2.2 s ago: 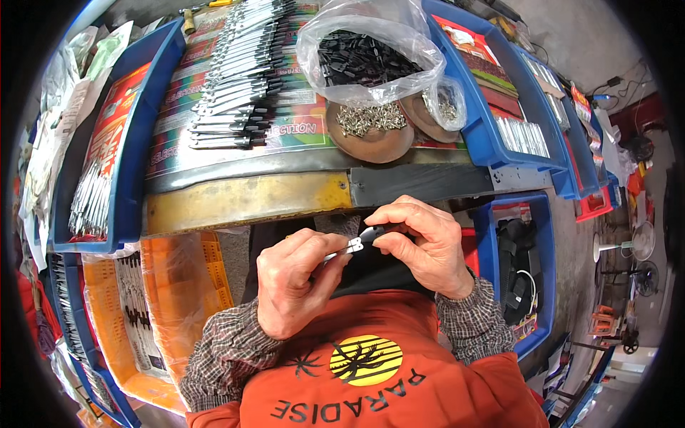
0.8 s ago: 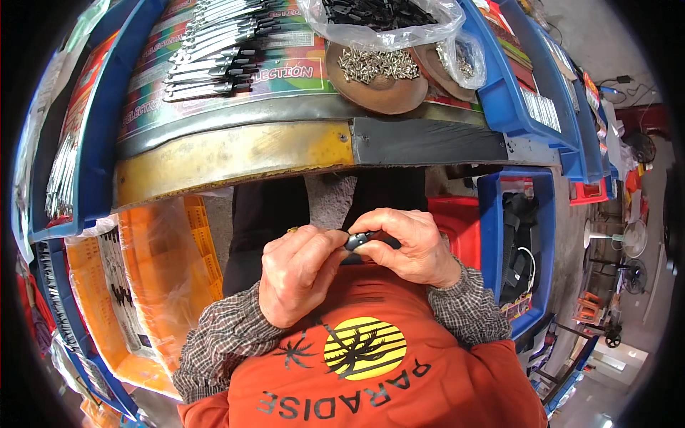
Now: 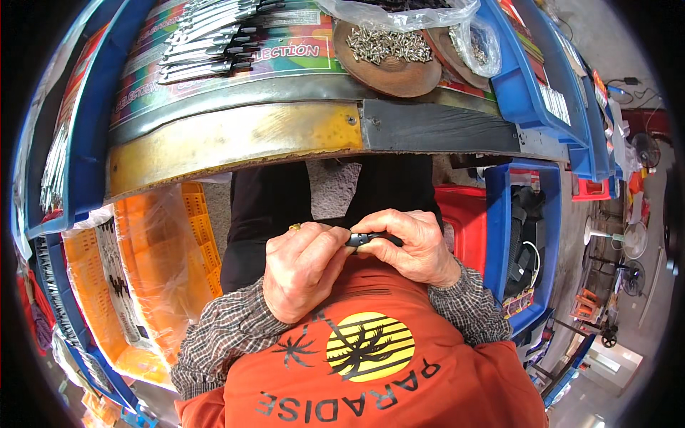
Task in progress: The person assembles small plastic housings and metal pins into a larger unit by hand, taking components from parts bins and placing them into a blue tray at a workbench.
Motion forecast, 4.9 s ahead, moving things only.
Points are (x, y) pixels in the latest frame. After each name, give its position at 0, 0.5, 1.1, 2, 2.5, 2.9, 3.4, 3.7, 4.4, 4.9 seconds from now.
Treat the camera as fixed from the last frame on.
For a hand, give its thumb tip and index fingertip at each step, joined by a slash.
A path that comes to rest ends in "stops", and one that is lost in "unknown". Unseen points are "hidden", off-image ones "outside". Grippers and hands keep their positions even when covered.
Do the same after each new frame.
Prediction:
black plastic housing: (362, 239) (362, 233) (362, 209) (333, 186) (327, 190) (336, 191) stops
small metal pin: hidden hidden hidden hidden hidden hidden hidden (398, 94) (408, 102) (415, 96)
left hand: (343, 247)/(345, 236) (343, 243)/(343, 231) (335, 222)/(340, 208) (311, 202)/(310, 185) (310, 201)/(308, 188) (314, 203)/(314, 191) stops
right hand: (360, 246)/(358, 229) (360, 243)/(357, 222) (381, 210)/(382, 180) (393, 106)/(417, 68) (388, 76)/(380, 50) (423, 101)/(422, 73) (406, 114)/(409, 88) (411, 108)/(414, 91) (417, 105)/(421, 97) (424, 100)/(423, 89)

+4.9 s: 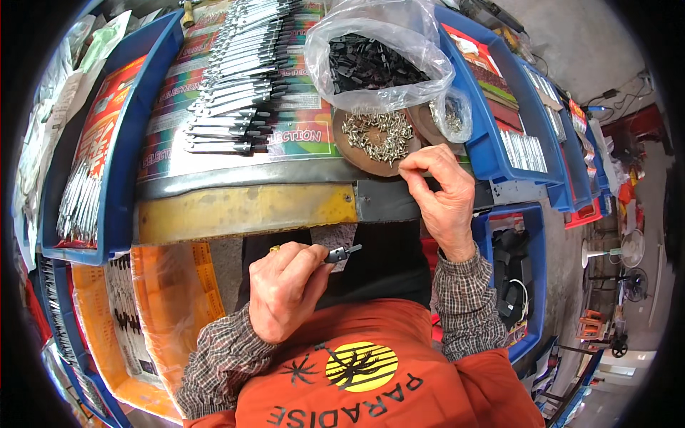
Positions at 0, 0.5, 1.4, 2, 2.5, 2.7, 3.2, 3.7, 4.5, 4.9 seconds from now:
black plastic housing: (339, 255) (343, 253) (345, 266) (345, 264) (348, 257) (354, 247) (339, 238) (338, 241) (345, 253) (346, 256)
small metal pin: (399, 169) (369, 231) (346, 263) hidden hidden hidden hidden hidden hidden hidden
small metal pin: hidden hidden hidden hidden hidden hidden hidden (385, 172) (355, 248) (352, 254)
left hand: (322, 264)/(323, 255) (326, 264)/(327, 253) (333, 276)/(336, 263) (331, 272)/(337, 258) (333, 263)/(341, 250) (334, 257)/(343, 240) (319, 250)/(324, 237) (319, 253)/(323, 242) (331, 265)/(331, 253) (336, 271)/(335, 260)
right hand: (407, 171)/(406, 163) (372, 230)/(379, 219) (356, 268)/(355, 253) (350, 275)/(353, 254) (357, 269)/(355, 246) (363, 256)/(360, 234) (390, 183)/(397, 160) (393, 175)/(395, 167) (362, 250)/(367, 244) (354, 257)/(362, 250)

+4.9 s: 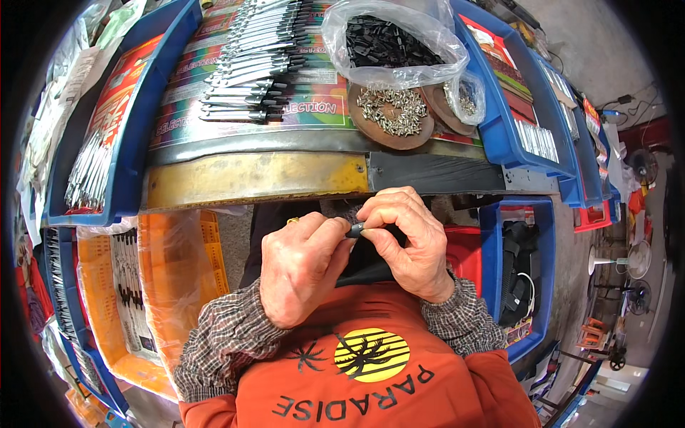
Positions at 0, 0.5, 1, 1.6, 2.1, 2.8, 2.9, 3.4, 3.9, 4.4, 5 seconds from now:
silver metal strip assembly: hidden hidden (261, 76) (273, 27) (281, 3) hidden hidden hidden hidden hidden hidden
black plastic housing: (355, 230) (351, 222) (278, 72) hidden hidden hidden hidden hidden hidden hidden hidden
left hand: (344, 245)/(343, 232) (337, 240)/(342, 224) (262, 80)/(260, 68) (273, 15)/(281, 6) (283, 9)/(292, 2) (215, 20)/(216, 18) (180, 43)/(180, 40) (119, 148)/(118, 145) (119, 154)/(122, 148) (100, 164)/(97, 160) (84, 143)/(82, 148)
right hand: (364, 230)/(371, 223) (362, 241)/(359, 223) (385, 183)/(391, 169) (377, 199)/(379, 185) (377, 202)/(378, 186) (385, 186)/(387, 176) (386, 185)/(388, 176) (389, 178)/(390, 170) (394, 177)/(395, 171) (467, 164)/(476, 161) (522, 128)/(518, 123)

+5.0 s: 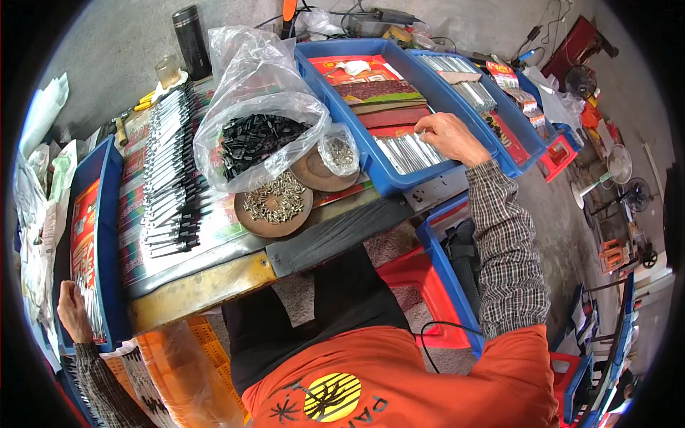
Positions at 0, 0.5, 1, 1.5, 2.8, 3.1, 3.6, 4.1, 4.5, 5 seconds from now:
thin silver metal blade: hidden (100, 274) (174, 270) (218, 279) (293, 297) (298, 296) (304, 294) (308, 258) (368, 247) (349, 316)
silver metal channel: hidden (424, 143) (427, 138) (414, 144) (302, 304) (306, 304) (311, 302) (310, 261) (369, 253) (349, 319)
left hand: (72, 285)/(72, 289) (96, 279)/(94, 271) (171, 284)/(172, 274) (219, 292)/(215, 281) (291, 305)/(295, 295) (296, 304)/(300, 294) (301, 302)/(305, 292) (300, 258)/(303, 252) (349, 240)/(351, 233) (339, 323)/(344, 312)
right hand: (423, 136)/(419, 132) (424, 139)/(420, 128) (428, 144)/(436, 143) (413, 156)/(408, 152) (303, 315)/(282, 275) (305, 315)/(286, 274) (311, 312)/(290, 273) (323, 283)/(317, 239) (382, 287)/(393, 244) (359, 325)/(356, 314)

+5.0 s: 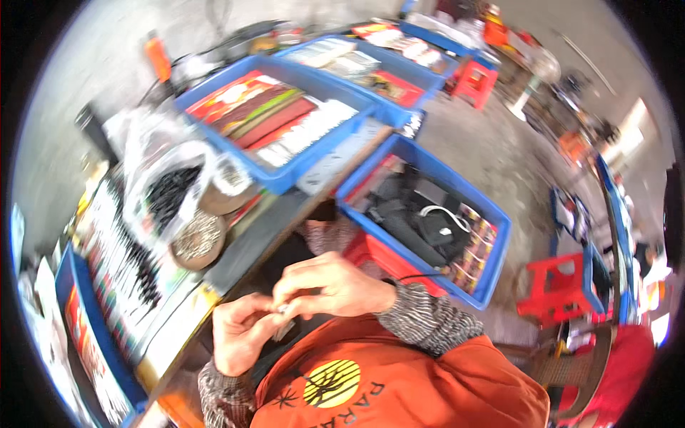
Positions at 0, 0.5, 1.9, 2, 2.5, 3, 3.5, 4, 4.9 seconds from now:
thin silver metal blade: (281, 309) (247, 301) (213, 319) (212, 321) (226, 323) (240, 321) (245, 323) hidden hidden
silver metal channel: (283, 311) (248, 302) (213, 320) (213, 322) (227, 325) (241, 323) (246, 324) hidden hidden
black plastic housing: hidden hidden (175, 196) (174, 211) (234, 286) (241, 300) (247, 310) (253, 321) (275, 329)
left hand: (281, 318)/(281, 307) (252, 309)/(240, 304) (216, 328)/(207, 322) (215, 329)/(207, 323) (230, 331)/(220, 323) (244, 330)/(232, 322) (245, 333)/(235, 324) (254, 335)/(244, 327) (275, 342)/(263, 335)
right hand: (287, 313)/(283, 305) (248, 304)/(242, 295) (175, 202)/(170, 192) (175, 216)/(172, 205) (240, 294)/(225, 281) (243, 304)/(237, 295) (248, 308)/(241, 303) (249, 315)/(248, 315) (278, 334)/(268, 325)

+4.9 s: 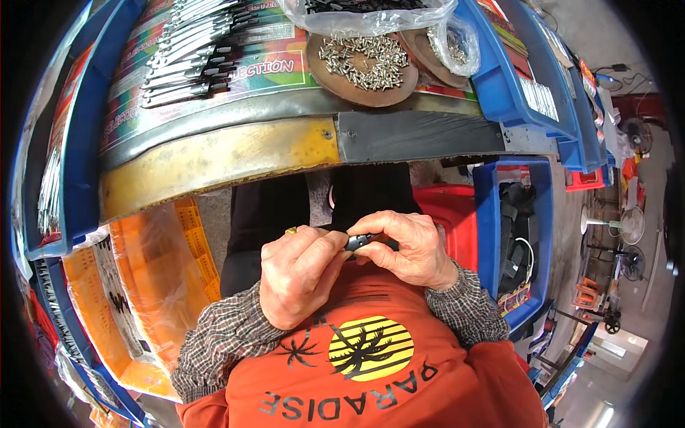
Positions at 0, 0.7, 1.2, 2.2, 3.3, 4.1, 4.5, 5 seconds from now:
black plastic housing: (360, 241) (360, 241) (357, 232) hidden (332, 213) (328, 217) (332, 213) (352, 207)
left hand: (341, 253)/(344, 241) (341, 253)/(343, 239) (337, 241)/(339, 227) unknown
right hand: (357, 249)/(354, 230) (357, 248)/(355, 231) (356, 238)/(355, 219) (377, 121)/(381, 91) (343, 209)/(347, 198) (349, 230)/(337, 203) (346, 222)/(338, 199) (346, 209)/(337, 209)

